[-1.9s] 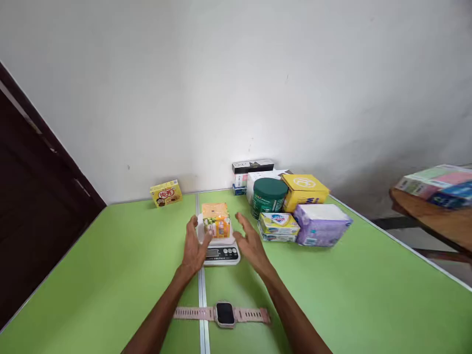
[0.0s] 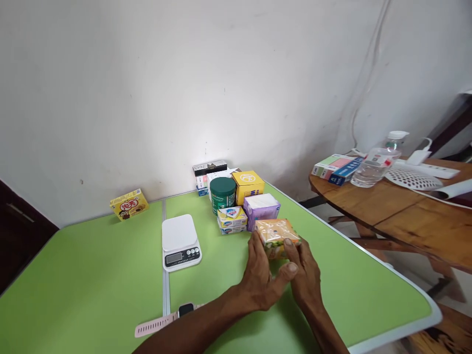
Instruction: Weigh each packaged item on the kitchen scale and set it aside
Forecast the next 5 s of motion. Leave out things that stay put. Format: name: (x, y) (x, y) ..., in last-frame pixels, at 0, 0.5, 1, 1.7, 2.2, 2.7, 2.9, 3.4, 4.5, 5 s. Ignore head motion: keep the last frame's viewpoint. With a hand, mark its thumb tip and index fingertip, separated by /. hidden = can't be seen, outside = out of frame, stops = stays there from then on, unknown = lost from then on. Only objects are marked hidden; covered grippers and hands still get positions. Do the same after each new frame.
orange tissue pack: (277, 237) (278, 225) stops
yellow snack box with red logo: (129, 205) (129, 205) (129, 205) (133, 204) (138, 206) (175, 223) (179, 224) (180, 224) (223, 240) (239, 244)
left hand: (299, 268)/(260, 226) (299, 248)/(260, 217) (166, 216)/(156, 206) (136, 215)/(119, 214) (141, 229)/(125, 220) (163, 251)/(150, 232) (163, 251)/(152, 234) (143, 241)/(142, 238) (209, 278)/(192, 244) unknown
right hand: (286, 238)/(282, 236) (283, 225)/(288, 235) (239, 250)/(243, 228) (136, 202)/(140, 201) (146, 207)/(147, 200) (188, 228)/(188, 218) (194, 229)/(195, 218) (205, 231)/(204, 227) (240, 252)/(247, 233) (261, 262)/(265, 246)

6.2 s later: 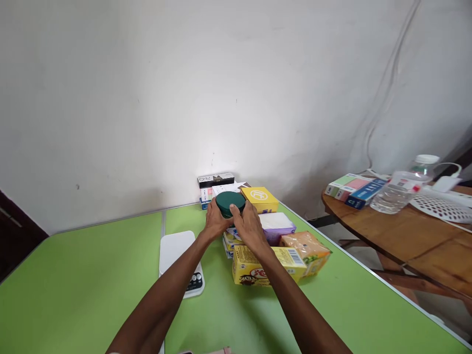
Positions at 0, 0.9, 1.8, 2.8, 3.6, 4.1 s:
dark green jar: (230, 206) (178, 227) (176, 235) (178, 233) (91, 226) hidden
left hand: (239, 215)/(219, 197) (186, 238)/(167, 216) (137, 260)/(142, 255) (187, 258)/(165, 227) (101, 231)/(83, 229) unknown
right hand: (233, 205)/(240, 200) (184, 232)/(188, 210) (210, 273)/(217, 256) (176, 239)/(185, 229) (87, 244)/(107, 235) (74, 276)/(91, 256)

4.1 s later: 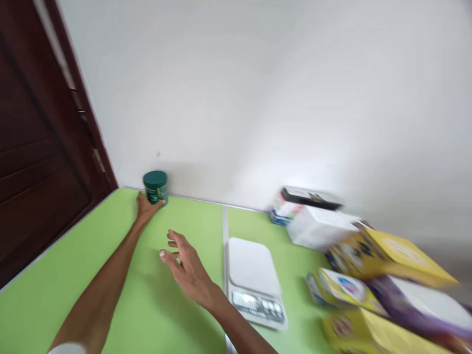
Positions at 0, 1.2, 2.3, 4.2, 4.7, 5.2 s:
yellow snack box with red logo: (380, 335) (349, 296) (259, 254) (183, 190) stops
right hand: (162, 252)/(168, 231) outside/(400, 334) (315, 295)/(294, 277) (186, 203)/(191, 195) (257, 279)/(262, 255) (382, 324)/(368, 307)

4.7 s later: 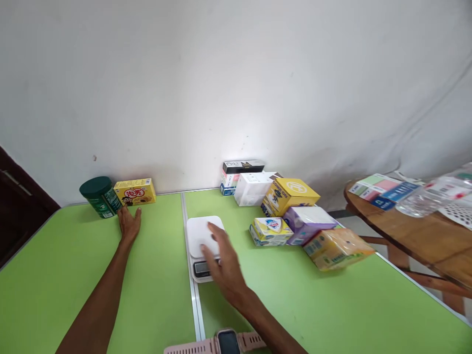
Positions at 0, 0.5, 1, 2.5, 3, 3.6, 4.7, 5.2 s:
yellow and white soap pack: (271, 231) (271, 231) (271, 229) (207, 231) (207, 231) (211, 230) (104, 231) (104, 219)
left hand: (140, 209)/(129, 203) (199, 216)/(185, 200) (267, 244)/(260, 223) (162, 227)/(164, 223) (155, 230)/(159, 226) (206, 234)/(188, 223) (100, 234)/(92, 231) (97, 220)/(92, 218)
right hand: (207, 247)/(209, 225) (292, 242)/(287, 234) (294, 242)/(283, 232) (246, 233)/(239, 230) (244, 234)/(238, 230) (225, 233)/(221, 219) (111, 239)/(114, 224) (108, 229)/(115, 213)

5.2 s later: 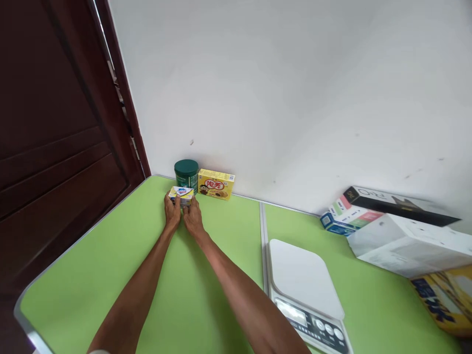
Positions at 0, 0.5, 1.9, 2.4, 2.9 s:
orange tissue pack: outside outside (398, 307) (317, 268) (305, 265)
left hand: (176, 194)/(171, 191) (181, 205)/(166, 196) outside/(365, 288) unknown
right hand: (183, 207)/(190, 194) (317, 301)/(311, 263) outside/(406, 324) (374, 309)/(317, 273) (394, 304)/(366, 270)

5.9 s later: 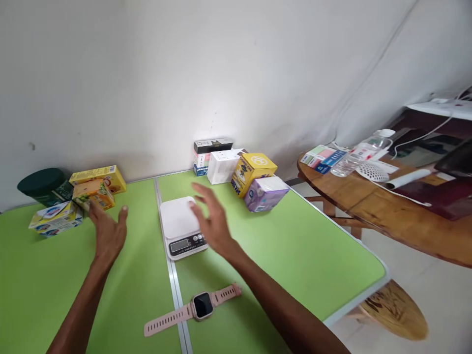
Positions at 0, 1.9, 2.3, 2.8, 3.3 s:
purple and white soft pack: (265, 194) (265, 194) (265, 194) (265, 194) (163, 210)
left hand: (135, 205)/(100, 195) (153, 220)/(144, 205) (127, 228)/(127, 216) (153, 231)/(135, 213) (163, 230)/(138, 209)
right hand: (194, 205)/(192, 185) (216, 210)/(206, 200) (225, 208)/(214, 201) (219, 212)/(210, 199) (170, 227)/(169, 205)

